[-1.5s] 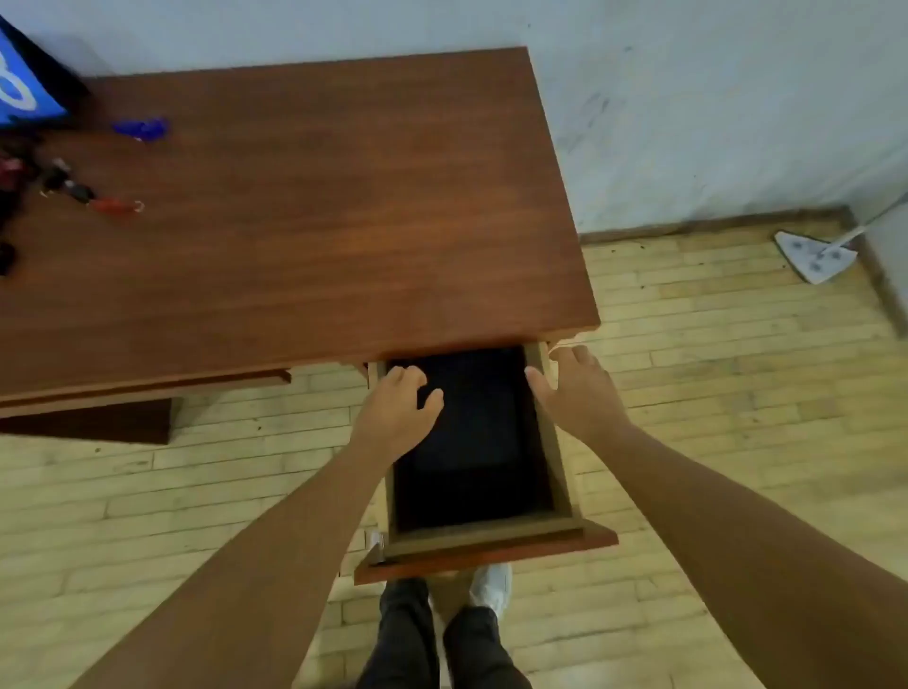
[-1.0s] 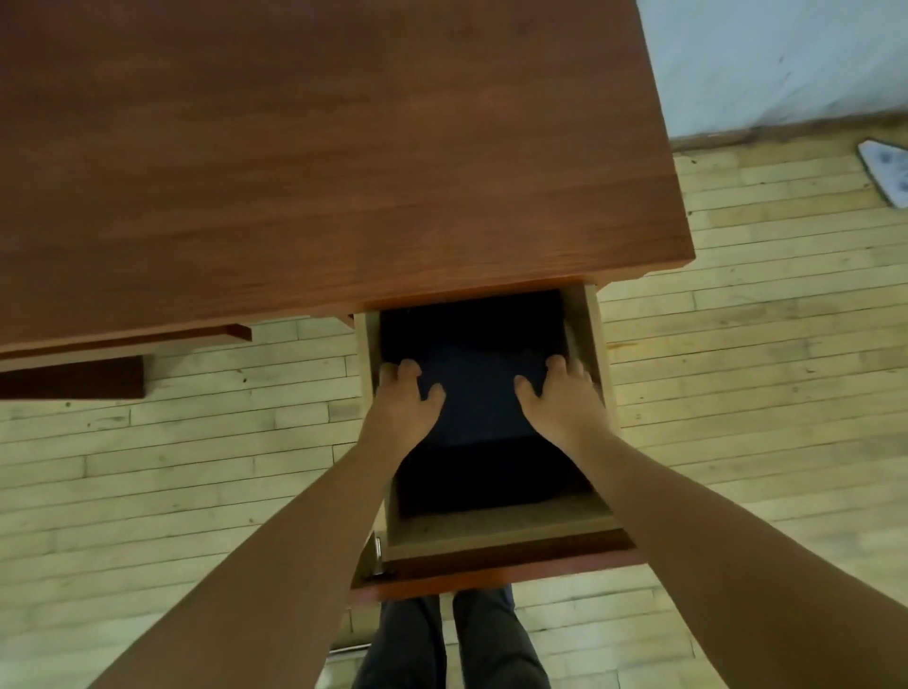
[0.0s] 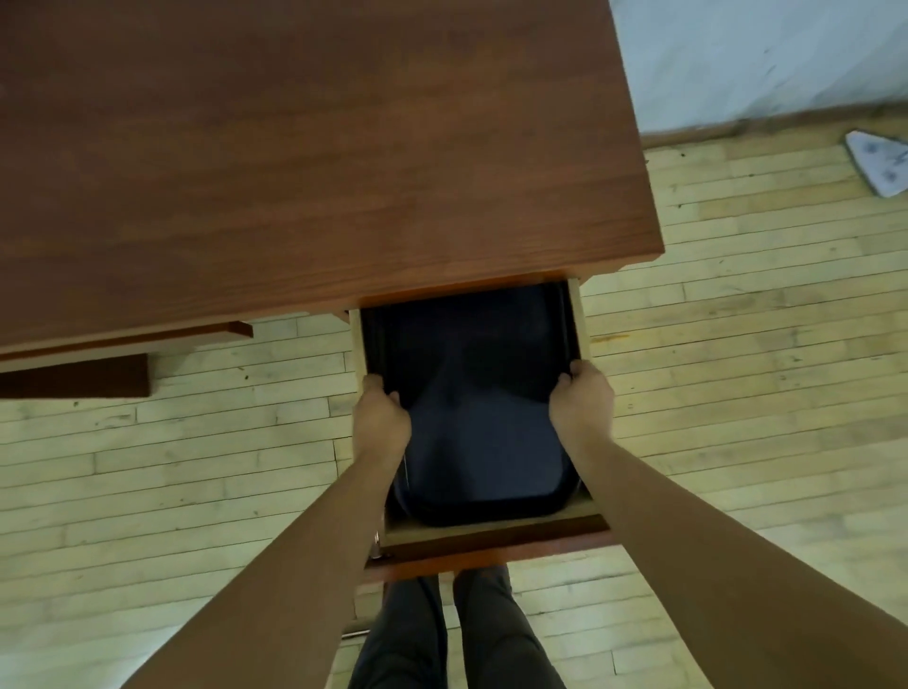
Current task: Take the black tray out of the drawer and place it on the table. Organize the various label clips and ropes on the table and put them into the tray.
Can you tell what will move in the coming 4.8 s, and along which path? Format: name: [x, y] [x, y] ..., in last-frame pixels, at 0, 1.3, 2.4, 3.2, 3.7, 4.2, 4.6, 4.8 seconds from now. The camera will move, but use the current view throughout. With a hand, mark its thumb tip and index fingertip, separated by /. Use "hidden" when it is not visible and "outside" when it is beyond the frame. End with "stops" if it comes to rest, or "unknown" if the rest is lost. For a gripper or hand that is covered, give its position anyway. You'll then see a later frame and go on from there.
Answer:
black plastic tray: [477, 401] [278, 383] [131, 234] [151, 193] [123, 195] [135, 191] stops
left hand: [386, 394]/[384, 385] [38, 349]/[58, 327] [20, 257]/[8, 250] [14, 94]/[26, 100] outside outside outside outside
right hand: [571, 376]/[571, 366] [486, 300]/[483, 296] [239, 176]/[257, 180] [316, 229]/[306, 232] [295, 166]/[294, 152] [298, 151]/[306, 140] [143, 30]/[177, 25] outside/[9, 6]

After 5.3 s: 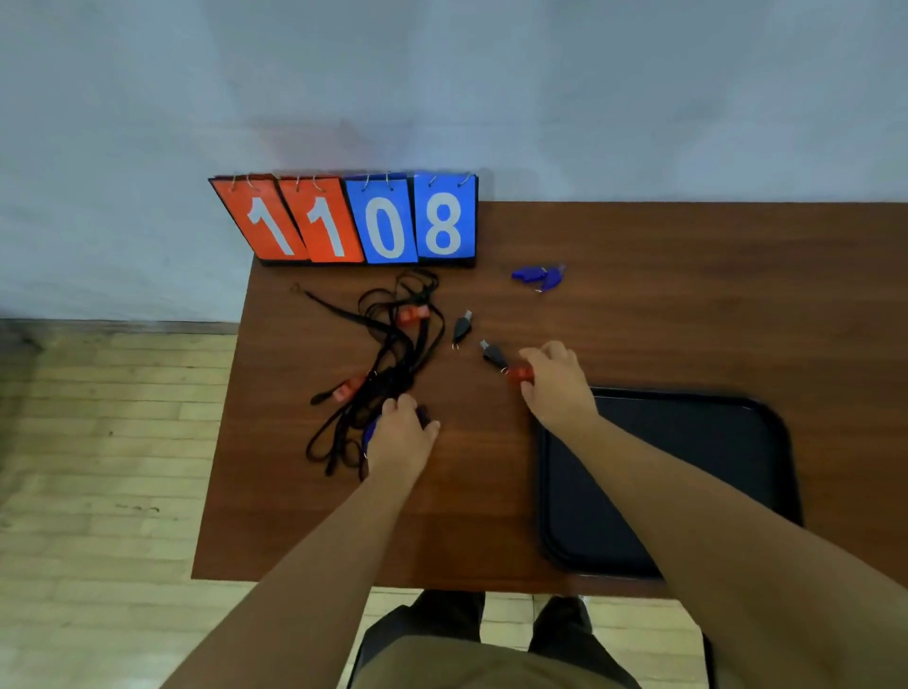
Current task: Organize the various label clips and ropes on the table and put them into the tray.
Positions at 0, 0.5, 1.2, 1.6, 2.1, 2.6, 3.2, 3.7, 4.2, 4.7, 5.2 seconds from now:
black whistle: [423, 416] [447, 409] [558, 426] [575, 421] [587, 416] [596, 415] stops
red whistle: [522, 375] [539, 382] [636, 426] [622, 423] [606, 418] [607, 413] [614, 415] stops
black whistle with gray tip: [463, 327] [463, 327] [463, 327] [463, 327] [463, 327] [463, 327] [463, 327] [463, 327] [465, 323] [539, 377] [566, 413]
black whistle with gray tip: [494, 355] [494, 355] [494, 355] [494, 355] [494, 355] [494, 355] [494, 355] [494, 355] [533, 361] [610, 390] [660, 422]
left hand: [433, 420]/[411, 404] [452, 410]/[447, 403] [570, 429]/[559, 414] [590, 431]/[563, 416] [585, 424]/[572, 413] [595, 419]/[584, 410] [578, 404]/[573, 393] [438, 350]/[438, 344] [467, 329]/[456, 315] [545, 385]/[535, 379] [568, 421]/[562, 410]
right hand: [527, 379]/[522, 352] [538, 377]/[538, 370] [632, 431]/[637, 422] [623, 437]/[630, 424] [614, 433]/[618, 425] [616, 425]/[613, 422] [620, 403]/[623, 394] [495, 365]/[512, 346] [538, 373]/[545, 378] [611, 405]/[613, 385] [659, 432]/[668, 422]

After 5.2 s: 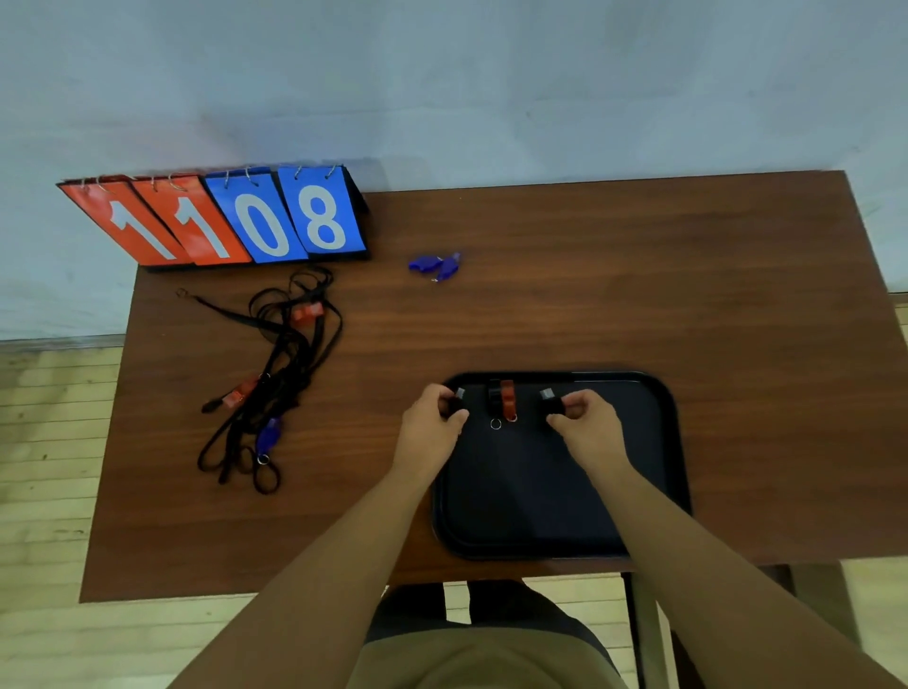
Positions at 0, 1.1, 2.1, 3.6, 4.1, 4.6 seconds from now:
black whistle with gray tip: [455, 402] [480, 398] hidden [492, 394] stops
black whistle with gray tip: [550, 403] [525, 395] hidden [530, 391] stops
red whistle: [238, 392] [238, 392] [238, 392] [224, 395] [405, 413] [462, 407]
blue whistle: [268, 436] [268, 436] [268, 436] [313, 406] [476, 402] [578, 408]
left hand: [461, 410]/[456, 400] [478, 399]/[471, 389] [381, 388]/[376, 378] [219, 408]/[222, 386] [390, 406]/[408, 399] [460, 389]/[470, 388]
right hand: [552, 413]/[562, 403] [529, 398]/[535, 391] [484, 361]/[490, 353] [310, 406]/[313, 402] [472, 411]/[477, 397] [574, 411]/[576, 398]

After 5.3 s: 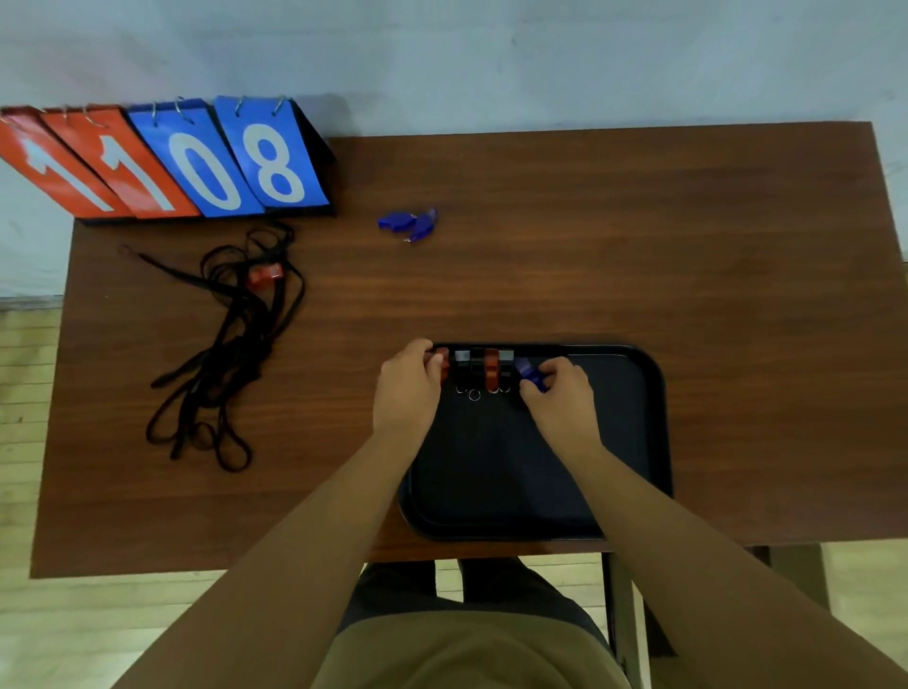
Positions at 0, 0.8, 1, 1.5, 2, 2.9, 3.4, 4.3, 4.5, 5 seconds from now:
red whistle: [441, 364] [445, 364] [448, 365] [458, 367] [466, 365] stops
blue whistle: [397, 222] [397, 222] [397, 222] [397, 222] [397, 222] [402, 228] [379, 279] [437, 387] [431, 388] [429, 373]
blue whistle: [423, 226] [423, 226] [423, 226] [423, 226] [423, 226] [433, 230] [440, 247] [559, 367] [578, 374] [572, 374]
left hand: [436, 354]/[429, 342] [440, 370]/[438, 354] [437, 367]/[436, 356] [453, 372]/[453, 364] [430, 358]/[426, 343] [397, 243]/[397, 213] [379, 287]/[376, 274] [420, 377]/[443, 361] [415, 370]/[435, 375] [428, 366]/[442, 361]
right hand: [527, 382]/[540, 370] [528, 375]/[538, 370] [527, 376]/[537, 371] [534, 370]/[538, 364] [532, 345]/[538, 334] [416, 252]/[427, 245] [424, 250]/[441, 238] [557, 385]/[560, 367] [575, 392]/[580, 381] [569, 381]/[577, 376]

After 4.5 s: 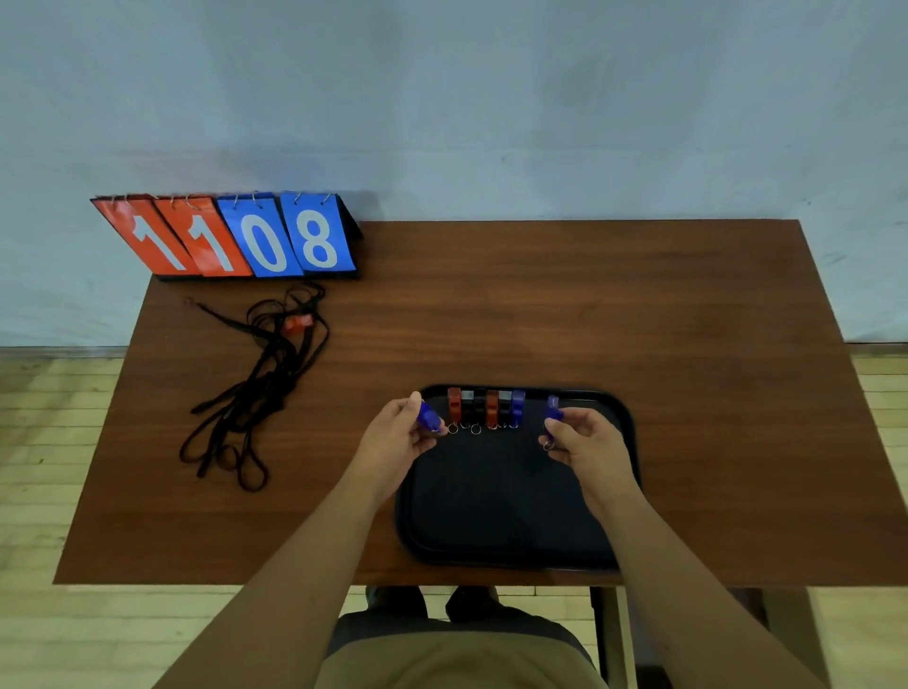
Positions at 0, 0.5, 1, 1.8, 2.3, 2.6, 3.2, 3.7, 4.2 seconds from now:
blue whistle: [428, 416] [427, 406] [439, 401] [448, 402] [457, 401] stops
left hand: [416, 399]/[433, 406] [427, 399]/[440, 397] [438, 403]/[432, 394] [446, 411]/[443, 401] [459, 410]/[453, 399] [478, 417]/[452, 395] [473, 405]/[447, 390] [312, 378]/[302, 371] [279, 423]/[270, 386]
right hand: [550, 424]/[555, 415] [548, 419]/[555, 415] [547, 416]/[555, 411] [537, 414]/[547, 409] [549, 408]/[560, 400] [540, 415]/[559, 400] [545, 409]/[565, 395] [422, 344]/[437, 329] [291, 330]/[291, 303]

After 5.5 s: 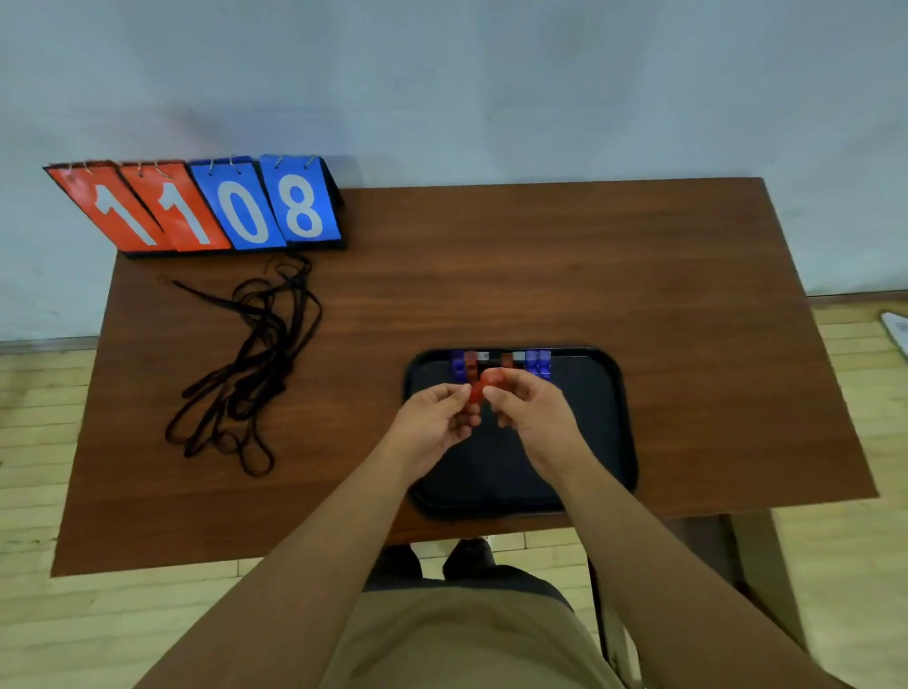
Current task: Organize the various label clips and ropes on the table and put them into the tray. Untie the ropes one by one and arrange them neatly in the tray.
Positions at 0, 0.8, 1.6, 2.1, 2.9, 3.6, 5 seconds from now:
red whistle: [485, 384] [560, 368] stops
black lanyard ropes: [255, 367] [255, 367] [255, 367] [255, 367] [260, 372] [207, 335] [217, 382]
left hand: [467, 391]/[480, 396] [458, 377]/[449, 365] [464, 382]/[451, 364] [319, 394]/[323, 392] [230, 463]/[233, 459] [138, 311]/[148, 322] [181, 335]/[199, 374]
right hand: [487, 388]/[483, 375] [564, 365]/[573, 360] [570, 369]/[576, 357] [479, 355]/[481, 347] [282, 473]/[280, 470] [267, 281]/[266, 294] [221, 368]/[221, 338]

